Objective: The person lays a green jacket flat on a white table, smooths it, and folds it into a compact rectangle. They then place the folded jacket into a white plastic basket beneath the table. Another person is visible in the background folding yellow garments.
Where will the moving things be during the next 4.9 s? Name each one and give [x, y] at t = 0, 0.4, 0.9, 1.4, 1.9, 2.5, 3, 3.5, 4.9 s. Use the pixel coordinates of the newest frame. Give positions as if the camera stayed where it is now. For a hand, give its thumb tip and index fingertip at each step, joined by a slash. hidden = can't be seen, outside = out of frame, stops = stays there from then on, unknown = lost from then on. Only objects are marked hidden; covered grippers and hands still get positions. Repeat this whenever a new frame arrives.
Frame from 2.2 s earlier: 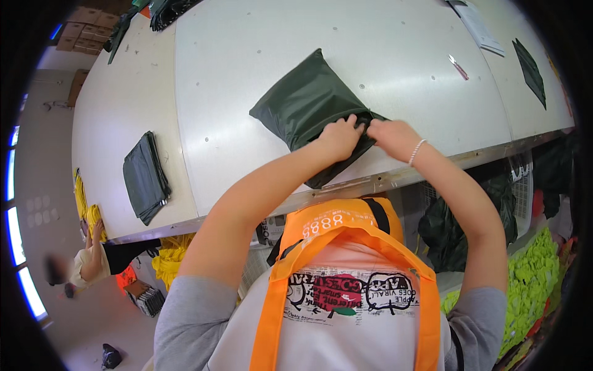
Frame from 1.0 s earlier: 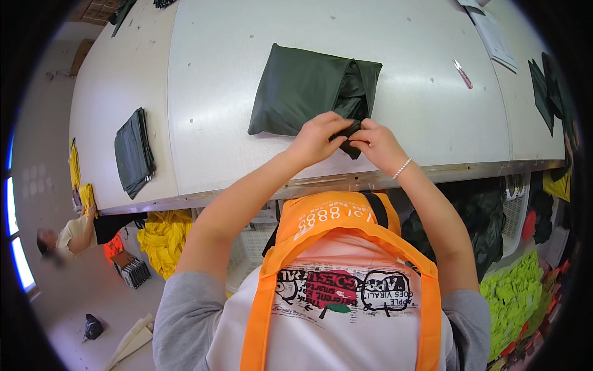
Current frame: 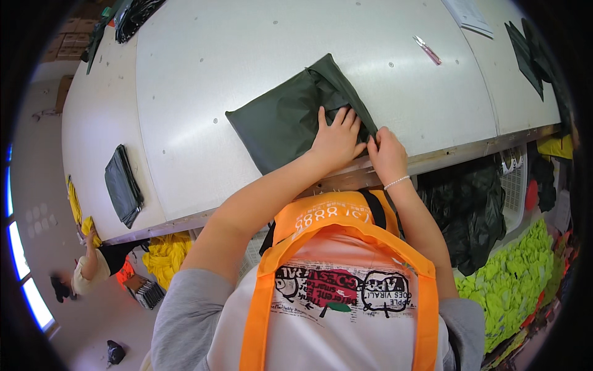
dark green raincoat pouch with printed front: [298, 119] [300, 114] [302, 119] [312, 132] [325, 137] [321, 131] [310, 110] [337, 111] [272, 251]
left hand: [362, 143]/[356, 117] [348, 125]/[348, 105] [338, 112]/[340, 88] [319, 107]/[321, 88] [307, 72]/[304, 66] [306, 68]/[305, 72] [326, 70]/[322, 70] [288, 175]/[260, 174] [271, 286]/[274, 284]
right hand: [372, 138]/[378, 140] [364, 129]/[367, 125] [355, 112]/[352, 98] [327, 98]/[327, 96] [314, 64]/[312, 64] [341, 107]/[342, 106] [377, 141]/[365, 138] [366, 115]/[374, 122] [325, 239]/[325, 228]

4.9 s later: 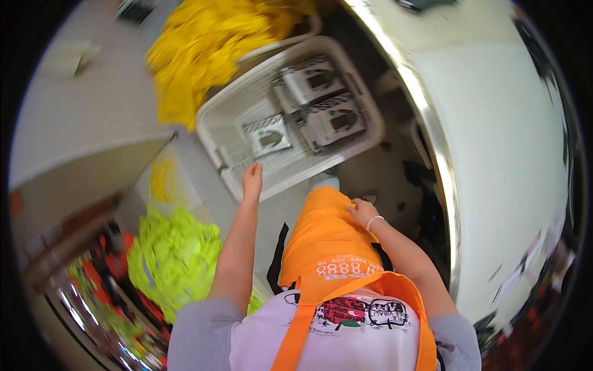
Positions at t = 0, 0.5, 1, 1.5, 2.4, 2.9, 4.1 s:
green hooded rain jacket: hidden [375, 314] [376, 321] [397, 335] [377, 349] [371, 334] [406, 337]
left hand: [258, 164]/[258, 165] [392, 201]/[402, 200] [428, 259]/[445, 259] [422, 258]/[441, 259] [318, 354]/[315, 355] [364, 331]/[359, 325] [393, 335]/[397, 336]
right hand: [347, 208]/[352, 202] [347, 253]/[346, 252] [375, 298]/[372, 301] [380, 312]/[382, 310] [379, 307]/[394, 306] [384, 339]/[384, 337] [404, 344]/[418, 341]

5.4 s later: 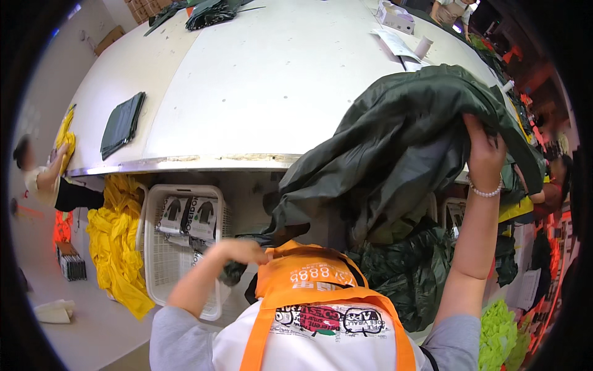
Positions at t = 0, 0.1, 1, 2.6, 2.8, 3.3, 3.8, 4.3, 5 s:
green hooded rain jacket: [403, 144] [417, 147] [312, 205] [282, 124] [282, 124] [274, 115] [268, 120] [271, 117] [281, 124]
left hand: [270, 255]/[264, 257] [285, 218]/[283, 215] [178, 151]/[177, 142] [204, 92]/[199, 85] [210, 102]/[209, 114] [263, 103]/[266, 105] [266, 109]/[262, 104] [239, 76]/[236, 71] [229, 100]/[220, 101]
right hand: [459, 121]/[456, 104] [465, 133]/[461, 116] [462, 188]/[475, 193] [362, 88]/[366, 84] [379, 108]/[380, 104] [310, 88]/[305, 95] [301, 90]/[298, 83] [288, 101]/[285, 105] [333, 93]/[336, 92]

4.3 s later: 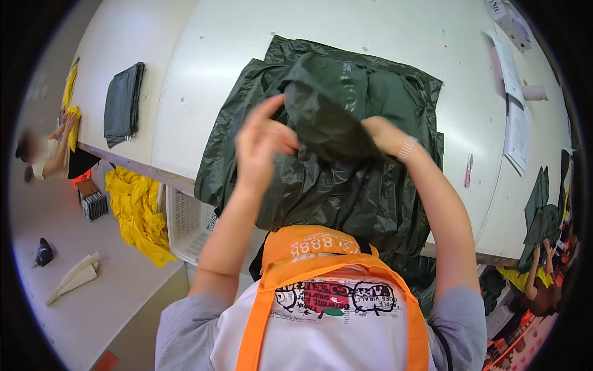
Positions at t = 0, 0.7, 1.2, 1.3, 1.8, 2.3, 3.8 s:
pink thread snips: [469, 171] [469, 171] [467, 169] [468, 167] [361, 106] [358, 104] [358, 130]
left hand: [282, 127]/[277, 97] [264, 112]/[249, 110] [334, 111]/[326, 99] [332, 113]/[327, 105] [335, 116]/[334, 119] [345, 127]/[338, 125] [334, 117]/[332, 118]
right hand: [356, 138]/[350, 138] [422, 145]/[425, 143] [463, 174]/[469, 175] [465, 171]/[471, 171] [346, 117]/[350, 113] [348, 114]/[349, 123] [353, 135]/[356, 137]

